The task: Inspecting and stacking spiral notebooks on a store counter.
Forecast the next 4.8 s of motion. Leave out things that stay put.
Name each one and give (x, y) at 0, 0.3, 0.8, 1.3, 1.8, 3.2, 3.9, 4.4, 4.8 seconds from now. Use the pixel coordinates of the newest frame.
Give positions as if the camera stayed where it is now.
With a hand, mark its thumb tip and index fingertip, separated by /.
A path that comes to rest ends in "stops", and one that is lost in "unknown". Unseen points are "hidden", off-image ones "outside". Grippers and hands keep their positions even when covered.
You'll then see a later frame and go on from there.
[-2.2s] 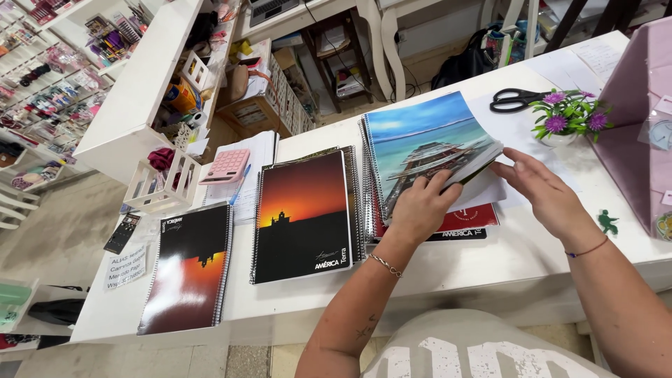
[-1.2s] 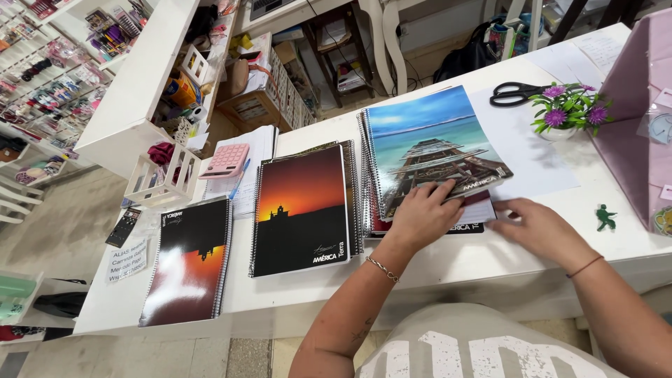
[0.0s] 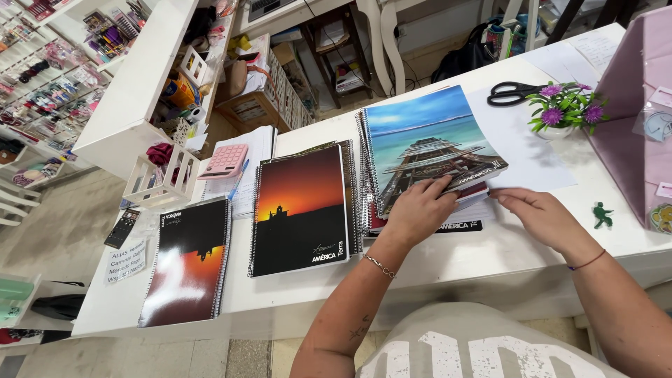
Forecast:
blue pier-cover spiral notebook: (429, 149) (432, 149) (428, 148) (428, 148) (427, 147) (428, 146) (445, 149) (468, 130) (410, 231)
left hand: (455, 204)/(452, 197) (460, 215)/(457, 201) (449, 218)/(452, 201) (446, 215)/(451, 198) (448, 220)/(446, 201) (408, 198)/(404, 194) (424, 216)/(426, 202) (393, 215)/(382, 194) (321, 239)/(334, 235)
right hand: (504, 199)/(492, 194) (497, 210)/(489, 197) (512, 199)/(499, 189) (496, 223)/(483, 230) (497, 216)/(477, 214) (540, 163)/(527, 159) (501, 209)/(491, 219) (504, 188)/(502, 187) unknown

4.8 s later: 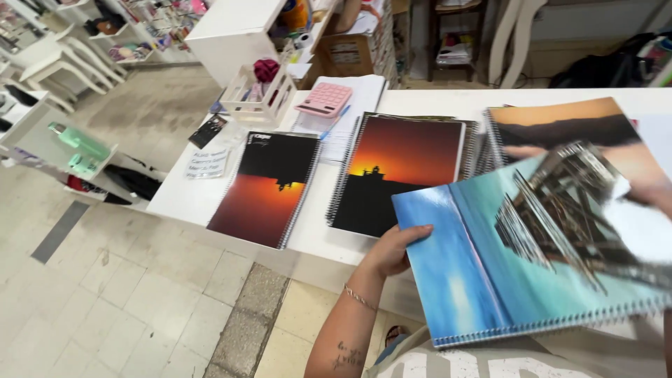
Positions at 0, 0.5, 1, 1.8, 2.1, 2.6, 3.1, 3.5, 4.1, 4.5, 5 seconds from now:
blue pier-cover spiral notebook: (530, 247) (439, 192) (420, 188) outside outside hidden hidden hidden outside outside outside
sunset-cover spiral notebook: (397, 173) (397, 173) (368, 168) (665, 281) outside outside hidden outside outside outside outside
left hand: (421, 216)/(431, 216) (349, 209)/(348, 236) (363, 169)/(353, 173) outside outside unknown

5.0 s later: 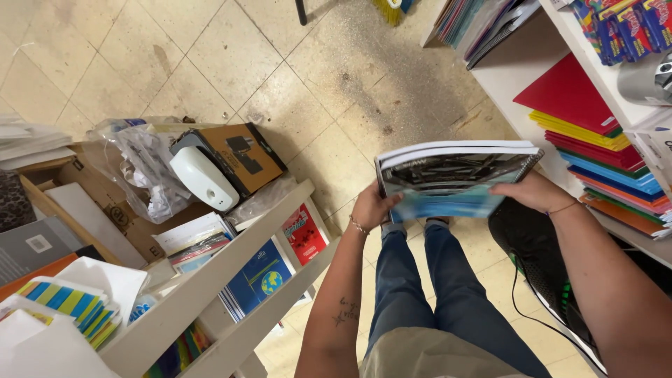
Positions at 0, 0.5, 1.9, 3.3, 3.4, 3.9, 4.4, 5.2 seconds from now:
blue pier-cover spiral notebook: (454, 184) (443, 167) (442, 193) (430, 202) (434, 196) (407, 169) (359, 167) (385, 174)
sunset-cover spiral notebook: (454, 150) (460, 165) (479, 169) (505, 170) (512, 160) (505, 153) (459, 170) (441, 159)
left hand: (401, 195)/(395, 184) (459, 175)/(449, 163) (455, 200)/(451, 213) (405, 243)/(410, 217) (386, 229)/(368, 213) (347, 189)/(342, 184) (330, 189)/(325, 181) (371, 188)/(368, 182)
right hand: (491, 190)/(486, 169) (465, 216)/(470, 186) (451, 206)/(466, 192) (465, 212)/(475, 198) (470, 214)/(478, 197) (478, 207)/(485, 186) (473, 203)/(486, 223) (435, 186)/(447, 183)

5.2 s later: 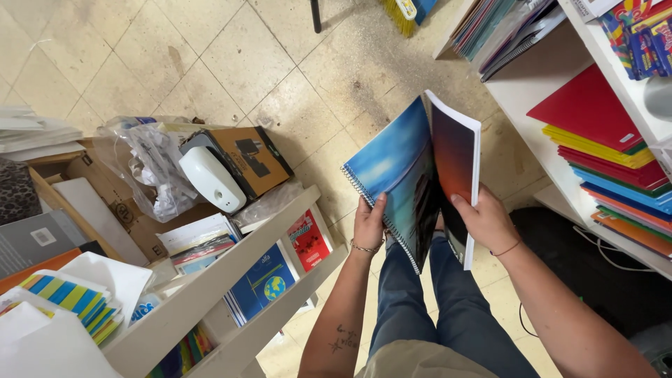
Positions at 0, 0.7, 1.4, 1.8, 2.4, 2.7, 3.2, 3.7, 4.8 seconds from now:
blue pier-cover spiral notebook: (397, 181) (410, 183) (404, 164) (414, 150) (525, 118) (530, 108) (471, 137) (459, 164) (530, 87)
sunset-cover spiral notebook: (455, 168) (469, 215) (428, 196) (454, 178) (537, 121) (540, 114) (480, 140) (460, 219) (542, 95)
left hand: (382, 194)/(379, 187) (389, 172)/(385, 143) (416, 195)/(408, 194) (435, 185)/(430, 182) (493, 166)/(503, 118) (501, 154)/(501, 102) (462, 172)/(450, 121) (398, 174)/(375, 151) (529, 112)/(531, 91)
right hand: (448, 195)/(459, 192) (440, 232)/(440, 240) (399, 252)/(395, 249) (472, 218)/(451, 226) (466, 175)/(447, 183) (472, 154)/(454, 165) (485, 175)/(535, 135) (517, 202)/(509, 191) (495, 133)/(472, 142)

